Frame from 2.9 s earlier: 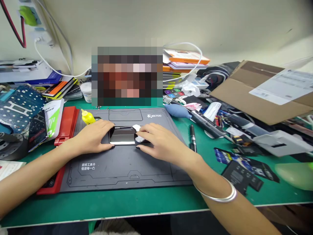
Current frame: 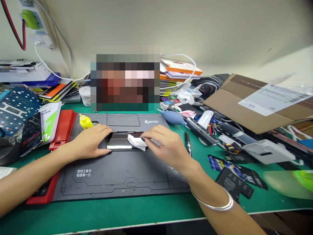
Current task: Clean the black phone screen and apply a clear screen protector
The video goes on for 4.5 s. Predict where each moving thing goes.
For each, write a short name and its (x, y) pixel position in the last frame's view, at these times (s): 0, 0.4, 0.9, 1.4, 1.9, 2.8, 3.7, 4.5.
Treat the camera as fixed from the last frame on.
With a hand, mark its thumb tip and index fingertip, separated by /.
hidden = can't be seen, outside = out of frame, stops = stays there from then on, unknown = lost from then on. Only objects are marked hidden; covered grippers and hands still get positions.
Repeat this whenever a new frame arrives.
white cleaning cloth: (137, 142) (137, 142) (141, 133) (147, 127) (140, 144) (132, 141) (118, 138) (120, 133)
left hand: (109, 150)/(112, 134) (109, 150)/(112, 134) (110, 149)/(112, 133) (110, 149)/(112, 134) (109, 149)/(112, 134) (109, 149)/(112, 134) (110, 140)/(111, 124) (111, 140)/(111, 126)
right hand: (145, 137)/(140, 140) (148, 134)/(143, 139) (150, 136)/(146, 134) (153, 134)/(148, 135) (146, 139)/(139, 141) (130, 157)/(126, 145) (111, 192)/(106, 148) (109, 176)/(109, 139)

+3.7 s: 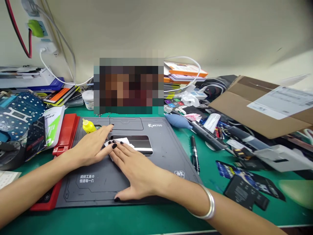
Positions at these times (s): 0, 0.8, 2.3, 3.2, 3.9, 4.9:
white cleaning cloth: (122, 143) (124, 137) (123, 139) (125, 137) (119, 143) (126, 137)
left hand: (113, 145)/(114, 128) (115, 145)/(114, 130) (115, 146)/(115, 135) stops
right hand: (115, 200)/(110, 152) (113, 182)/(112, 143) (114, 183)/(112, 146) (114, 179)/(113, 145) (113, 187)/(111, 150) (114, 178)/(113, 144)

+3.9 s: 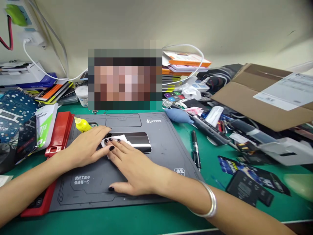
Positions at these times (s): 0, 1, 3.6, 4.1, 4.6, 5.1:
white cleaning cloth: (115, 142) (122, 135) (121, 135) (120, 135) (121, 136) (133, 133)
right hand: (108, 188)/(107, 149) (110, 178)/(109, 143) (112, 174)/(111, 140) (110, 175)/(110, 141) (112, 177)/(110, 143) (122, 163)/(123, 136)

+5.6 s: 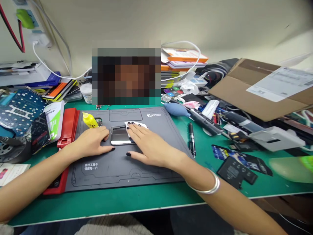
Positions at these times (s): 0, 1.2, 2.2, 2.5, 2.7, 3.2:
white cleaning cloth: (135, 127) (143, 130) (141, 136) (147, 127) (141, 135) (141, 133)
right hand: (126, 158)/(125, 133) (127, 158)/(130, 134) (127, 170)/(129, 141) (128, 153)/(135, 130) (124, 168)/(129, 140) (125, 158)/(131, 137)

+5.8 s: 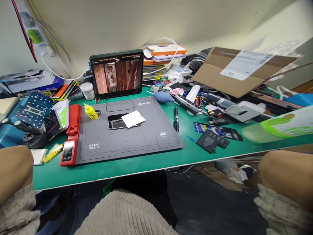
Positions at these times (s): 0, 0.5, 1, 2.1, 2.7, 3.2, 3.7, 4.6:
white cleaning cloth: (133, 119) (133, 119) (133, 119) (130, 123) (139, 125) (140, 124) (131, 127) (121, 124)

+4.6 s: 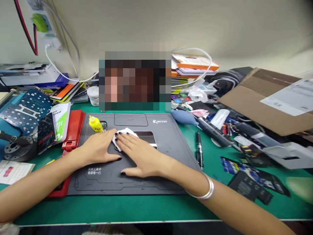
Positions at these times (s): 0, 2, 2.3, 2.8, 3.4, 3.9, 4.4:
white cleaning cloth: (125, 136) (122, 145) (122, 149) (126, 135) (123, 138) (124, 136) (126, 132)
left hand: (115, 156)/(115, 137) (122, 157)/(116, 144) (121, 156)/(116, 143) (118, 150)/(115, 136) (117, 146)/(113, 132) (116, 146)/(113, 133) (117, 152)/(115, 132)
right hand: (119, 175)/(114, 142) (124, 172)/(114, 149) (122, 176)/(112, 153) (120, 170)/(116, 142) (118, 173)/(115, 144) (117, 175)/(114, 146) (121, 163)/(118, 137)

